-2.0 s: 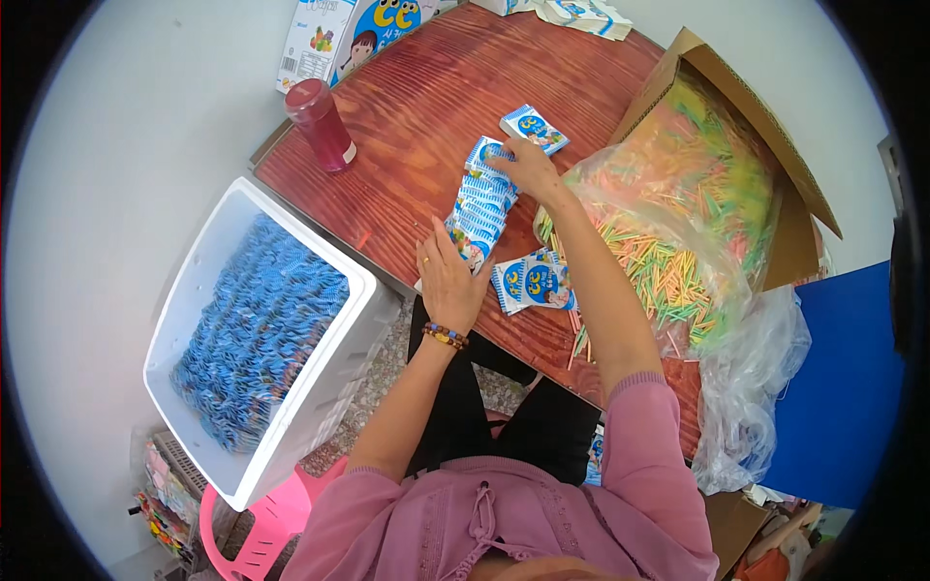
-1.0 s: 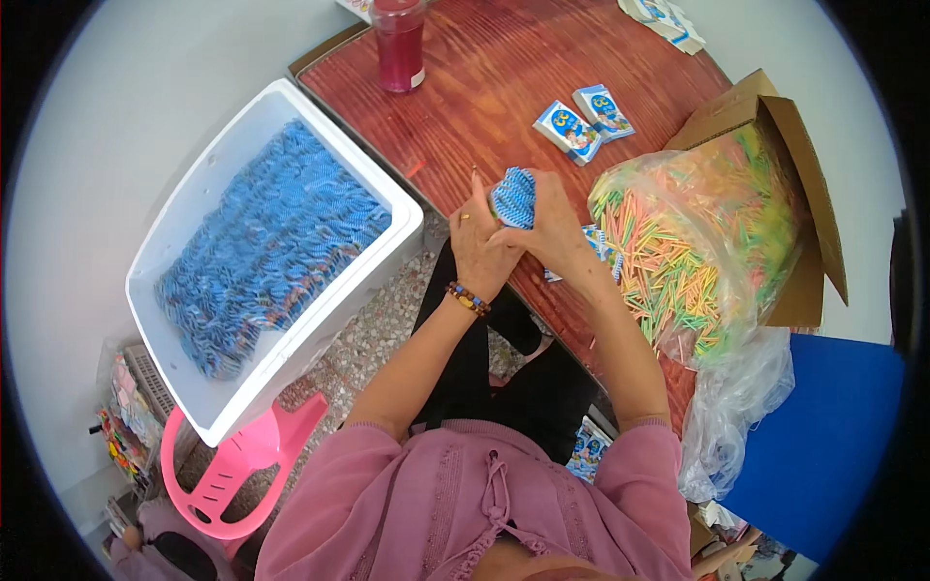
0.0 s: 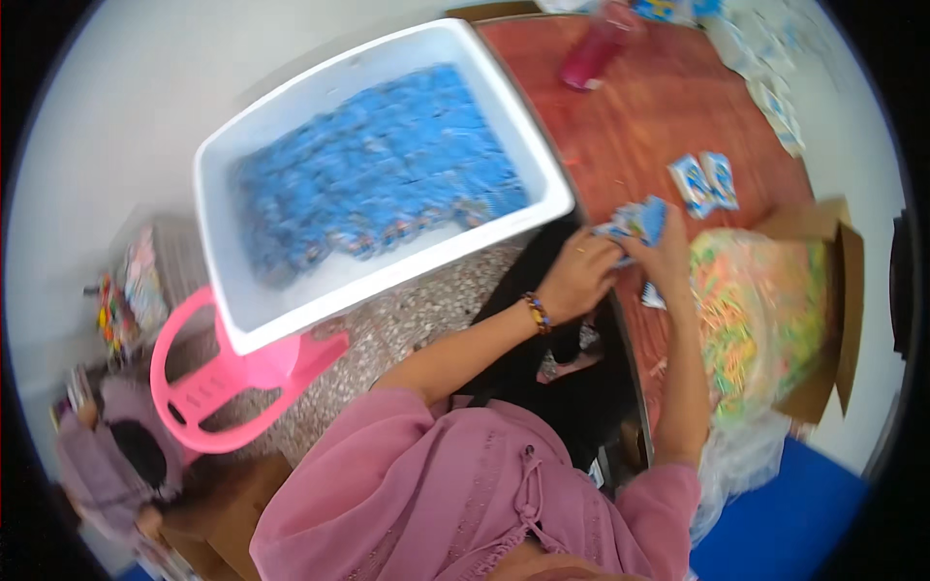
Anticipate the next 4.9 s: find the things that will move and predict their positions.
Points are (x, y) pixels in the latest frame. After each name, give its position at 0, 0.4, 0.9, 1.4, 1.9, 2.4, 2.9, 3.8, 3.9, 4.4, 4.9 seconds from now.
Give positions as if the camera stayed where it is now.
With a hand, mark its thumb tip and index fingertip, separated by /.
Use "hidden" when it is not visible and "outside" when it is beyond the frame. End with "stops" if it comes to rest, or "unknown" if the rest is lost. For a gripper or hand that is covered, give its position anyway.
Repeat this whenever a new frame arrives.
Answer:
stack of blue and white candy packets: (634, 227) (664, 223) (441, 204) (450, 219) (455, 226) (452, 227) (460, 222) hidden hidden hidden hidden
blue and white candy pouch: (680, 295) (680, 295) (680, 295) (680, 295) (680, 295) (680, 295) (680, 295) (680, 295) (680, 295) (650, 292) (654, 310)
left hand: (613, 279)/(621, 252) (489, 318)/(491, 290) (408, 228)/(406, 223) (431, 247)/(419, 234) (441, 256)/(434, 242) (454, 237)/(429, 255) (452, 244)/(432, 243) (409, 229)/(406, 227) (420, 212)/(410, 210) (671, 286)/(672, 276) (674, 307)/(677, 306)
right hand: (627, 237)/(653, 205) (668, 220)/(677, 209) (431, 196)/(472, 175) (433, 215)/(470, 200) (450, 240)/(476, 204) (467, 227)/(482, 215) (479, 222)/(479, 218) (681, 307)/(693, 300) (687, 309)/(698, 304) (695, 325)/(693, 326) (691, 339)/(682, 346)

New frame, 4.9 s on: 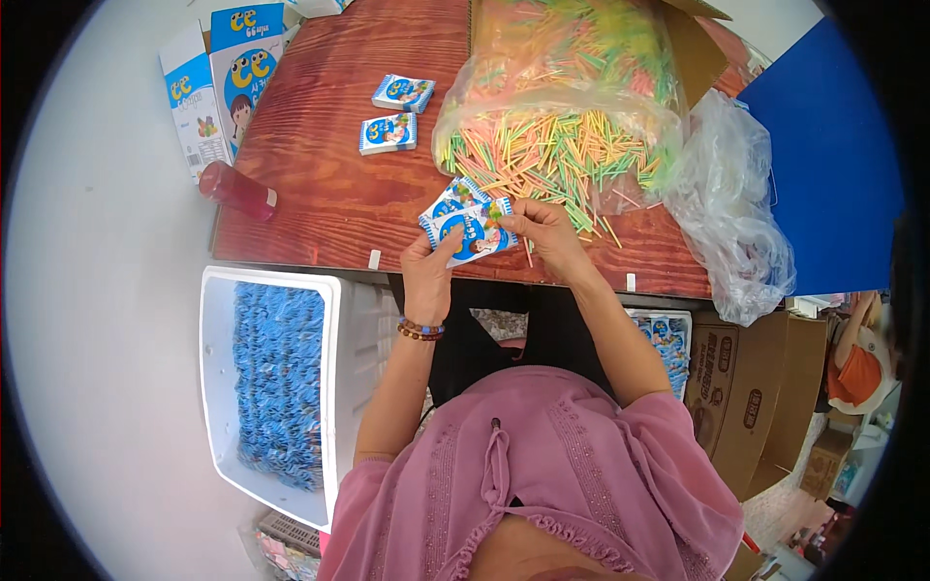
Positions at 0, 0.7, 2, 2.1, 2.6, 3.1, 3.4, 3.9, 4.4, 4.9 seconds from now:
blue and white candy pouch: (475, 232) (499, 230) (502, 261) (501, 260) (499, 260) (496, 259) (499, 252) (520, 209) (517, 212) (498, 205)
small bunch of colorful candy sticks: hidden hidden hidden hidden hidden hidden (602, 158) (597, 158) (567, 174) hidden
left hand: (454, 230)/(461, 222) (472, 219)/(483, 222) (478, 247)/(491, 249) (478, 247)/(491, 250) (479, 248)/(489, 247) (475, 249)/(485, 248) (481, 240)/(493, 239) (495, 196)/(511, 199) (493, 197)/(507, 190) (478, 196)/(491, 188)
right hand: (502, 220)/(507, 231) (518, 250)/(510, 229) (574, 146)/(592, 145) (573, 148)/(586, 141) (589, 144)/(598, 150) (597, 141)/(589, 141) (592, 153)/(592, 153) (601, 150)/(584, 146) (555, 168)/(543, 165) (583, 161)/(577, 151)

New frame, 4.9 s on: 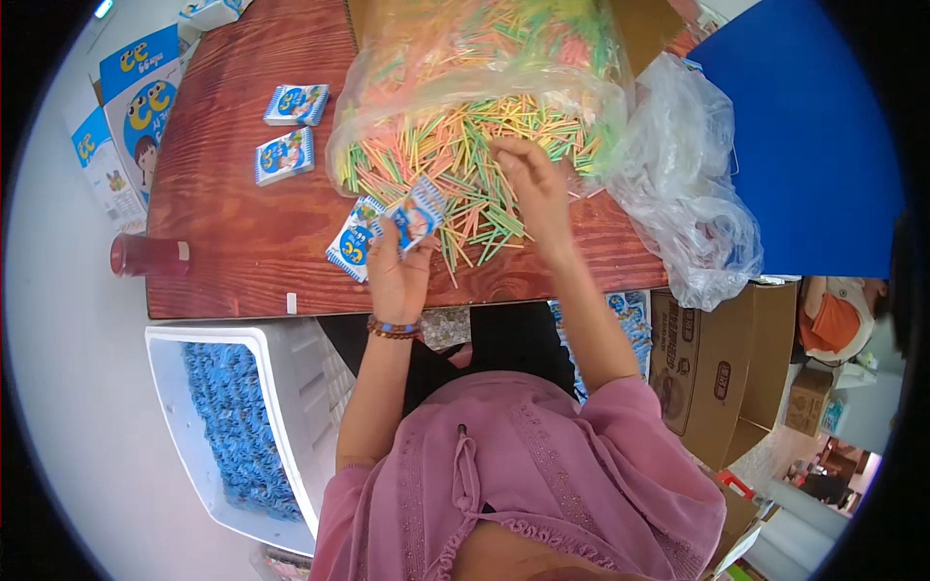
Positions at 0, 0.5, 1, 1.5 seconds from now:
small bunch of yellow candy sticks: hidden hidden (535, 139) (497, 158)
right hand: (504, 160)/(496, 146) (540, 144)/(536, 141) (542, 142)/(541, 136) (496, 158)/(495, 154)

